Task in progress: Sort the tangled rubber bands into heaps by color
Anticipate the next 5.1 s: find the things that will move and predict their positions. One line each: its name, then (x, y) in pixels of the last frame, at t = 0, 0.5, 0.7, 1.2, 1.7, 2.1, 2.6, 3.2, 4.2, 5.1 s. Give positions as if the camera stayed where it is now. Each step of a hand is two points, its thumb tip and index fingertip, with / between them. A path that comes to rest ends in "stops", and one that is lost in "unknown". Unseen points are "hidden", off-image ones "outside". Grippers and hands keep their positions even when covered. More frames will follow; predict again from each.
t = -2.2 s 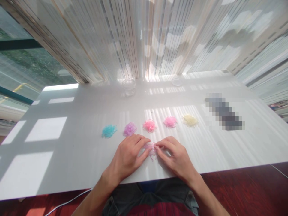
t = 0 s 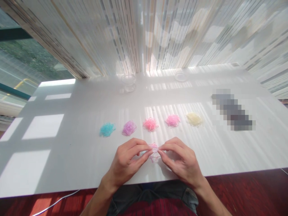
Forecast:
tangle of mixed-color rubber bands: (154, 153) (153, 150) (153, 150) (149, 148) (150, 151) (150, 151) (150, 151) (154, 151) (150, 151) (150, 151)
yellow rubber band: (158, 150) (182, 122) (181, 121) hidden hidden hidden hidden hidden hidden hidden
purple rubber band: hidden hidden hidden (143, 143) (124, 134) (125, 124) hidden hidden hidden hidden
purple rubber band: hidden hidden hidden hidden hidden hidden hidden (153, 146) (124, 127) hidden
left hand: (149, 152)/(153, 150) (142, 152)/(144, 151) (143, 151)/(145, 150) (141, 145)/(141, 139) (122, 137)/(124, 134) (121, 126)/(124, 124) (121, 134)/(124, 130) (150, 148)/(152, 147) (119, 129)/(121, 128) (121, 131)/(122, 126)
right hand: (160, 151)/(158, 151) (183, 122)/(182, 124) (182, 122)/(181, 124) (154, 141)/(151, 141) (150, 143)/(148, 141) (159, 145)/(156, 147) (167, 146)/(163, 144) (158, 148)/(156, 149) (156, 142)/(153, 142) (156, 142)/(153, 143)

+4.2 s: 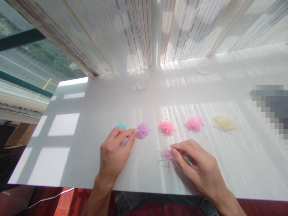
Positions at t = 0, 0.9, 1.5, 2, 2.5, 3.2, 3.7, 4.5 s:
tangle of mixed-color rubber bands: (166, 158) (166, 158) (166, 158) (169, 158) (169, 158) (170, 160) (167, 159) (173, 163)
left hand: (131, 133)/(134, 131) (133, 134)/(134, 129) (146, 150)/(149, 144) (168, 166)/(172, 163) (165, 163)/(170, 161) (163, 161)/(167, 158) (147, 133)/(143, 119) (168, 158)/(175, 155)
right hand: (174, 150)/(171, 149) (175, 150)/(171, 151) (187, 160)/(181, 157) (181, 159)/(176, 159) (180, 161)/(176, 162) (180, 162)/(177, 163) (180, 156)/(177, 157) (180, 157)/(177, 157)

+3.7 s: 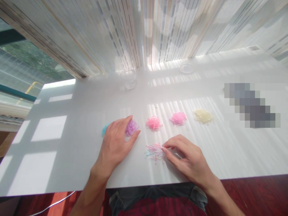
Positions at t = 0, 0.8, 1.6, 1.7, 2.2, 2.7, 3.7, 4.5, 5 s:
coral pink rubber band: hidden (162, 148) (153, 120) (154, 118) (152, 117) (153, 115) hidden hidden hidden
left hand: (137, 130)/(132, 117) (155, 151)/(161, 148) (149, 121)/(153, 120) (149, 119)/(153, 119) (148, 115)/(150, 117) (148, 115)/(151, 115) (149, 151)/(153, 149) (152, 154)/(155, 151) (152, 152)/(156, 152)
right hand: (166, 149)/(164, 149) (166, 150)/(163, 149) (172, 144)/(169, 145) (172, 144)/(169, 146) (171, 145)/(168, 147) (171, 145)/(167, 147) (162, 152)/(158, 149) (163, 154)/(160, 155) (163, 152)/(160, 153)

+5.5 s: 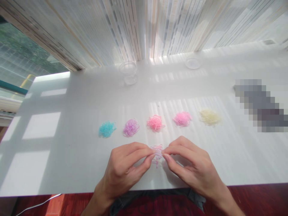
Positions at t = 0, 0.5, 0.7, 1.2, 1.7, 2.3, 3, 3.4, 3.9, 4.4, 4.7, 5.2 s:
tangle of mixed-color rubber bands: (158, 154) (156, 155) (156, 155) (156, 155) (156, 155) (159, 156) (158, 157) (159, 155) (159, 155) (155, 155) (150, 156) (152, 156)
purple rubber band: (155, 154) (128, 121) (131, 120) (129, 118) hidden hidden hidden hidden hidden hidden hidden hidden
purple rubber band: hidden hidden hidden hidden hidden hidden hidden hidden hidden (153, 153) (141, 152) (127, 137)
left hand: (150, 156)/(155, 156) (122, 123)/(125, 122) (125, 122)/(130, 121) (125, 117)/(127, 118) (138, 140)/(143, 135) (153, 150)/(156, 150) (155, 156)/(160, 154) (156, 156)/(158, 155) (155, 155)/(158, 150) (145, 154)/(150, 153) (133, 154)/(137, 153) (122, 141)/(126, 139)
right hand: (166, 155)/(162, 157) (168, 149)/(163, 151) (168, 149)/(162, 151) (167, 148)/(162, 150) (174, 147)/(168, 145) (168, 153)/(166, 155) (163, 155)/(159, 156) (164, 154)/(161, 157) (166, 153)/(164, 156) (160, 154)/(158, 157) (153, 153)/(150, 154) (161, 150)/(157, 151)

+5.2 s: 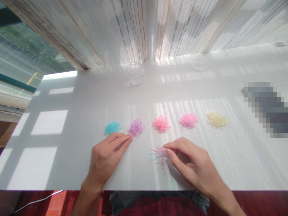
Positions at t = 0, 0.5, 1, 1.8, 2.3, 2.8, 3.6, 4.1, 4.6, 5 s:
tangle of mixed-color rubber bands: (159, 156) (159, 156) (163, 158) (166, 158) (164, 158) (164, 158) (164, 158) (164, 158) (168, 160) (169, 161)
purple rubber band: hidden hidden hidden (165, 156) (154, 148) (134, 138) (135, 137) hidden hidden hidden
left hand: (128, 140)/(132, 139) (134, 142)/(136, 140) (162, 160)/(159, 159) (159, 157)/(165, 156) (147, 149)/(150, 148) (129, 140)/(132, 138) (132, 140)/(131, 135) (167, 153)/(168, 149) (166, 155)/(167, 153) (166, 158)/(168, 158)
right hand: (168, 151)/(164, 152) (170, 151)/(166, 153) (166, 160)/(161, 157) (173, 155)/(172, 160) (179, 150)/(178, 156) (178, 149)/(177, 155) (179, 149)/(176, 153) (177, 153)/(173, 153) (175, 154)/(173, 154) (176, 157)/(174, 160)

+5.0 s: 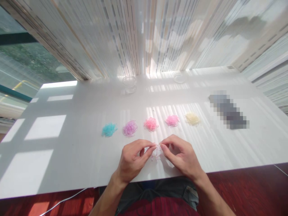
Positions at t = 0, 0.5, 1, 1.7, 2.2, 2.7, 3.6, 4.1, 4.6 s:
tangle of mixed-color rubber bands: (157, 152) (151, 151) (151, 151) (151, 151) (155, 150) (153, 149) stops
yellow rubber band: (159, 145) (209, 119) (203, 118) hidden hidden hidden hidden hidden hidden
coral pink rubber band: hidden hidden hidden hidden hidden hidden (152, 141) (149, 119) (154, 120)
left hand: (154, 148)/(155, 148) (135, 150)/(138, 151) (134, 148)/(136, 148) (140, 155)/(143, 149) (149, 147)/(151, 148) (146, 148)/(150, 147) (146, 141)/(149, 141) (145, 120)/(148, 120) (151, 120)/(153, 121)
right hand: (161, 146)/(160, 149) (210, 120)/(209, 121) (205, 119)/(203, 120) (160, 153)/(156, 151) (161, 147)/(156, 144) (158, 149)/(154, 146) (160, 141)/(158, 139) (165, 141)/(161, 138) (165, 142)/(161, 139)

